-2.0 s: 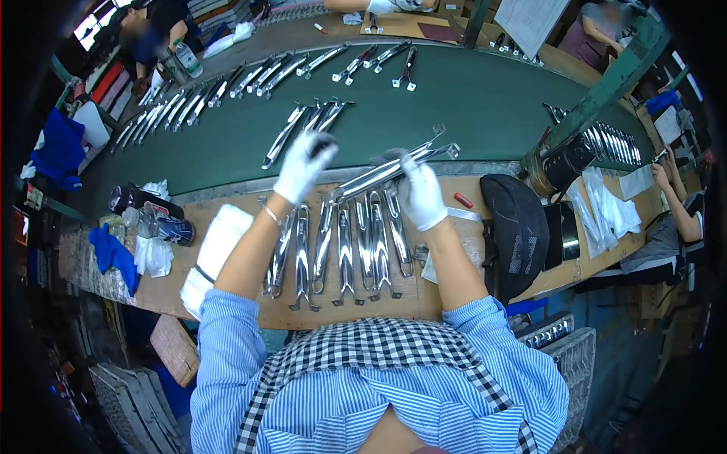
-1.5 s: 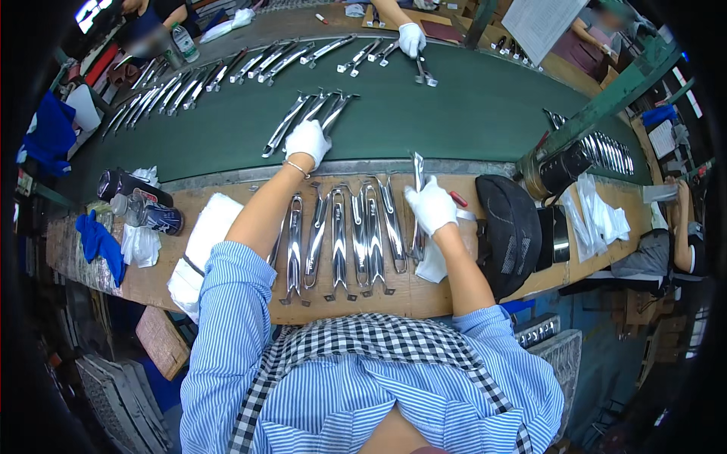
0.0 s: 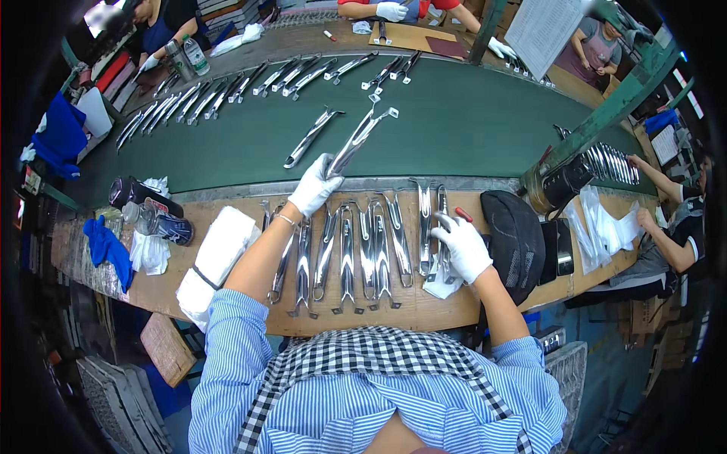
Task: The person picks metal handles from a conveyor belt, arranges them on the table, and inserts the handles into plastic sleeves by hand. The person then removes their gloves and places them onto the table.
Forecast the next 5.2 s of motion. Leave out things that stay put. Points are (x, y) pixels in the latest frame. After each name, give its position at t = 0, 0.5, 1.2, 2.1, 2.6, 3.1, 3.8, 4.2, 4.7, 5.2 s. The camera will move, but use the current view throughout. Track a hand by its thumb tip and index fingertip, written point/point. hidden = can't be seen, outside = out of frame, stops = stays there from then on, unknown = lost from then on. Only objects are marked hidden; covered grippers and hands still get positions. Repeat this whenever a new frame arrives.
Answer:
chrome metal handle: (357, 140) (408, 174) (453, 189) hidden hidden hidden hidden hidden hidden hidden
chrome metal handle: (310, 137) (310, 137) (314, 139) (215, 192) (220, 196) (296, 203) (403, 239) stops
chrome metal handle: (266, 221) (266, 221) (266, 221) (250, 238) (246, 245) (243, 254) (223, 208) (225, 234) (230, 242) (225, 245)
left hand: (342, 178)/(339, 166) (371, 198)/(371, 176) (314, 159)/(304, 145) (223, 230)/(213, 219) (234, 239)/(224, 223) (235, 230)/(254, 219) (231, 246)/(218, 221) (223, 257)/(208, 237) (199, 276)/(188, 272) (165, 290)/(156, 280)
right hand: (451, 240)/(437, 232) (407, 190)/(401, 175) (448, 187)/(449, 178) (236, 229)/(251, 232) (253, 223)/(264, 205) (304, 182)/(295, 184) (411, 217)/(410, 203) (589, 248)/(589, 246) (595, 225)/(602, 224) (595, 227)/(597, 228)

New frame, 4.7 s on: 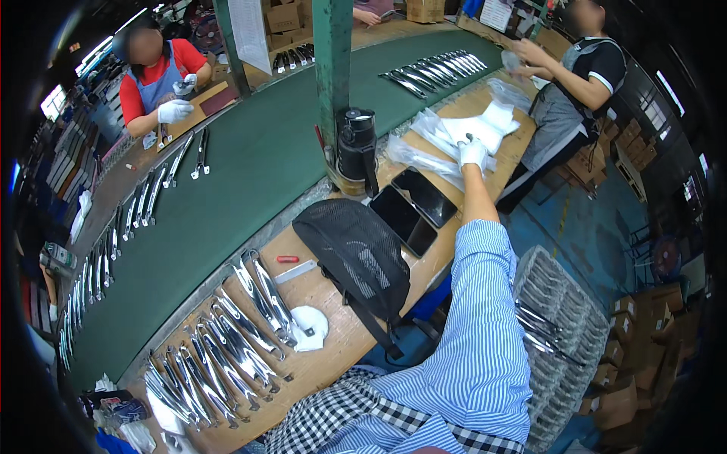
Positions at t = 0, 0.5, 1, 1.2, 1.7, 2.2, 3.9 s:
stack of plastic sleeves: (477, 132) (475, 129) (477, 105) (456, 90) (267, 338) (232, 372) (186, 423)
left hand: (172, 432)/(166, 434) outside/(154, 451) (149, 405)/(143, 396) (163, 377)/(157, 365) (221, 323)/(267, 306) (221, 358)/(209, 341) (175, 414)/(152, 414)
right hand: (463, 142)/(471, 135) (466, 143)/(470, 142) (489, 113)/(488, 111) (506, 98)/(500, 97) (323, 386)/(306, 379) (309, 413)/(294, 408) (167, 405)/(159, 386)

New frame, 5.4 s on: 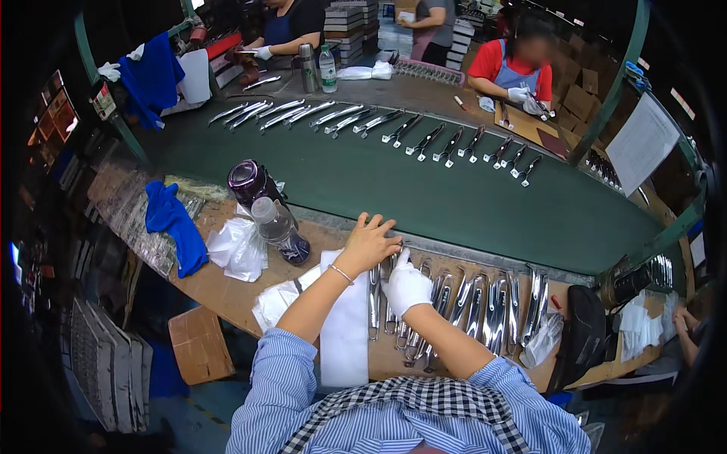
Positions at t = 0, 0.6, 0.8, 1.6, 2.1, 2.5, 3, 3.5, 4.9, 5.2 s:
chrome metal handle: (375, 299) (375, 299) (375, 299) (375, 299) (375, 299) (375, 299) (375, 299) (375, 299) (366, 253) (377, 237)
chrome metal handle: (392, 295) (413, 290) (432, 285) (418, 260) (373, 245) (355, 295) (361, 238) (524, 227) stops
translucent plastic sleeve: hidden hidden hidden (342, 311) (347, 321) (343, 309) (361, 247) (528, 223) stops
translucent plastic sleeve: hidden hidden hidden hidden hidden hidden hidden (338, 314) (360, 286) (378, 255)
left hand: (399, 250)/(401, 238) (398, 242)/(396, 236) (381, 225)/(379, 222) (333, 253)/(325, 248) (338, 258)/(335, 252) (354, 228)/(349, 229) (341, 198)/(337, 193) (336, 250)/(329, 248) (359, 197)/(358, 197) (356, 205)/(353, 201)
right hand: (387, 279)/(411, 252) (403, 268)/(417, 263) (420, 262)/(422, 258) (431, 224)/(430, 235) (375, 212)/(375, 213) (372, 248)/(358, 226) (393, 255)/(398, 233) (454, 207)/(465, 187) (368, 279)/(363, 256) (403, 258)/(408, 237)

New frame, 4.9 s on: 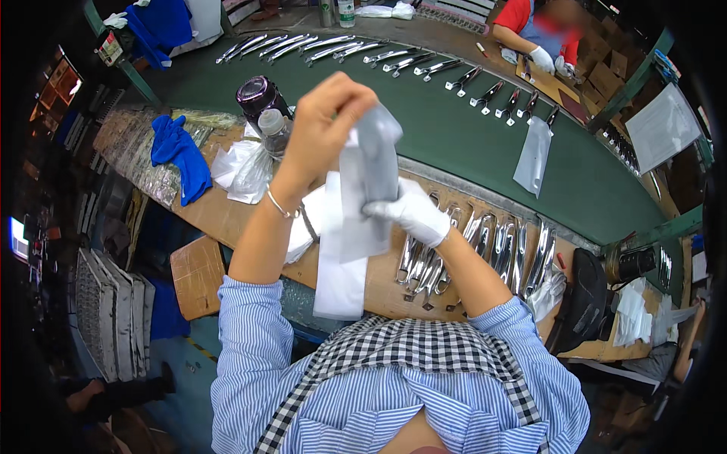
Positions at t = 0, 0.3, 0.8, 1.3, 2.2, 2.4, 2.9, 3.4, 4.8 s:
chrome metal handle: (377, 170) (388, 159) (535, 160) (544, 173) stops
chrome metal handle: (407, 252) (407, 252) (407, 252) (399, 239) (405, 163) (388, 182) (348, 213) (378, 185) (556, 195)
chrome metal handle: hidden hidden (428, 249) (428, 249) (428, 249) hidden hidden hidden (462, 167)
translucent plastic sleeve: (369, 182) (387, 166) (534, 160) (543, 174) stops
translucent plastic sleeve: hidden hidden (341, 244) (341, 252) (353, 258) (331, 270) (329, 239) (364, 196) (556, 195)
left hand: (374, 109)/(373, 110) (370, 124)/(367, 120) (344, 183)/(338, 176) (356, 175)/(350, 166) (362, 186)/(362, 183) (392, 203)/(392, 196) (414, 134)/(404, 129) (342, 118)/(342, 116) (384, 187)/(390, 185)
right hand: (377, 201)/(373, 180) (414, 187)/(421, 168) (507, 151)/(522, 133) (408, 225)/(439, 191) (417, 140)/(423, 135) (420, 157)/(421, 156) (411, 193)/(400, 173) (426, 204)/(430, 191) (475, 144)/(478, 146)

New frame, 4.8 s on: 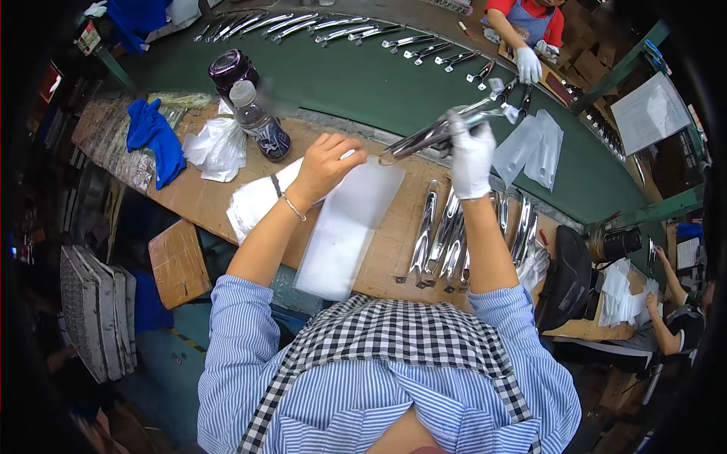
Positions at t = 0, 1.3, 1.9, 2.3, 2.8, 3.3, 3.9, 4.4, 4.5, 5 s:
chrome metal handle: (437, 133) (405, 162) (411, 167) (392, 143) (507, 133) (534, 145) (534, 145) hidden hidden hidden
chrome metal handle: (424, 233) (424, 233) (424, 233) (424, 233) (424, 233) (429, 228) (485, 145) (504, 161) (503, 168) (474, 205)
translucent plastic sleeve: (352, 225) (358, 219) (389, 199) (398, 157) (505, 134) (550, 155) stops
translucent plastic sleeve: hidden hidden hidden hidden (341, 227) (355, 224) (369, 227) (396, 234) (402, 233) (440, 208)
left hand: (358, 159)/(364, 157) (389, 175)/(392, 159) (413, 128)/(411, 123) (393, 97)/(385, 93) (355, 156)/(352, 147) (372, 158)/(366, 155) (382, 168)/(385, 166) (387, 171)/(389, 170) (391, 166)/(391, 168) (445, 153)/(434, 150)
right hand: (452, 113)/(456, 116) (405, 150)/(404, 151) (418, 160)/(410, 129) (392, 173)/(394, 155) (506, 138)/(521, 136) (427, 234)/(421, 228) (456, 139)/(459, 139) (431, 150)/(429, 149) (430, 151)/(429, 147) (433, 187)/(413, 162)

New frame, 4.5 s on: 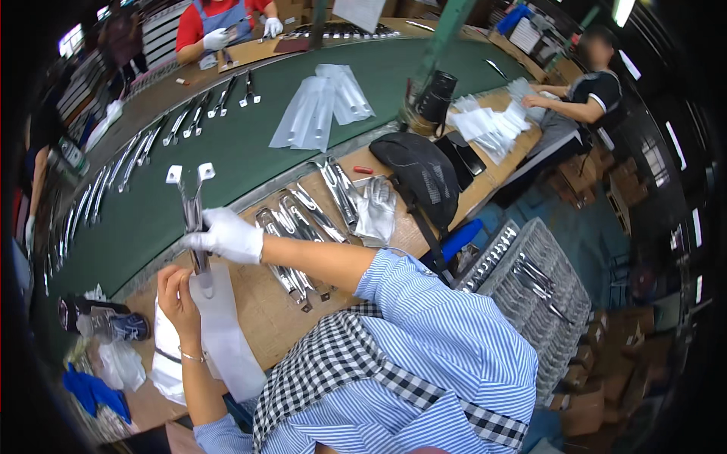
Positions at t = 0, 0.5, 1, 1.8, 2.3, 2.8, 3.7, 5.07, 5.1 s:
chrome metal handle: (197, 227) (153, 323) (146, 290) (223, 168) (255, 141) stops
chrome metal handle: (282, 267) (282, 267) (282, 267) (282, 267) (282, 267) (269, 267) (196, 219) (209, 224) (214, 206)
translucent plastic sleeve: (224, 323) (143, 342) (142, 302) (234, 171) (260, 140) stops
translucent plastic sleeve: hidden hidden hidden hidden hidden (231, 332) (230, 330) (215, 223) (220, 207)
left hand: (188, 276)/(189, 277) (171, 257)/(164, 264) (149, 233)/(146, 236) (174, 240)/(176, 236) (181, 256)/(178, 251) (198, 275)/(190, 274) (195, 283)/(194, 279) (153, 241)/(152, 239) (159, 244)/(157, 242)
right hand: (184, 247)/(191, 237) (201, 276)/(185, 266) (213, 269)/(203, 244) (255, 162)/(266, 151) (262, 178)/(259, 157) (256, 264)/(262, 236) (192, 210)/(203, 210) (238, 233)/(237, 212) (242, 215)/(244, 198)

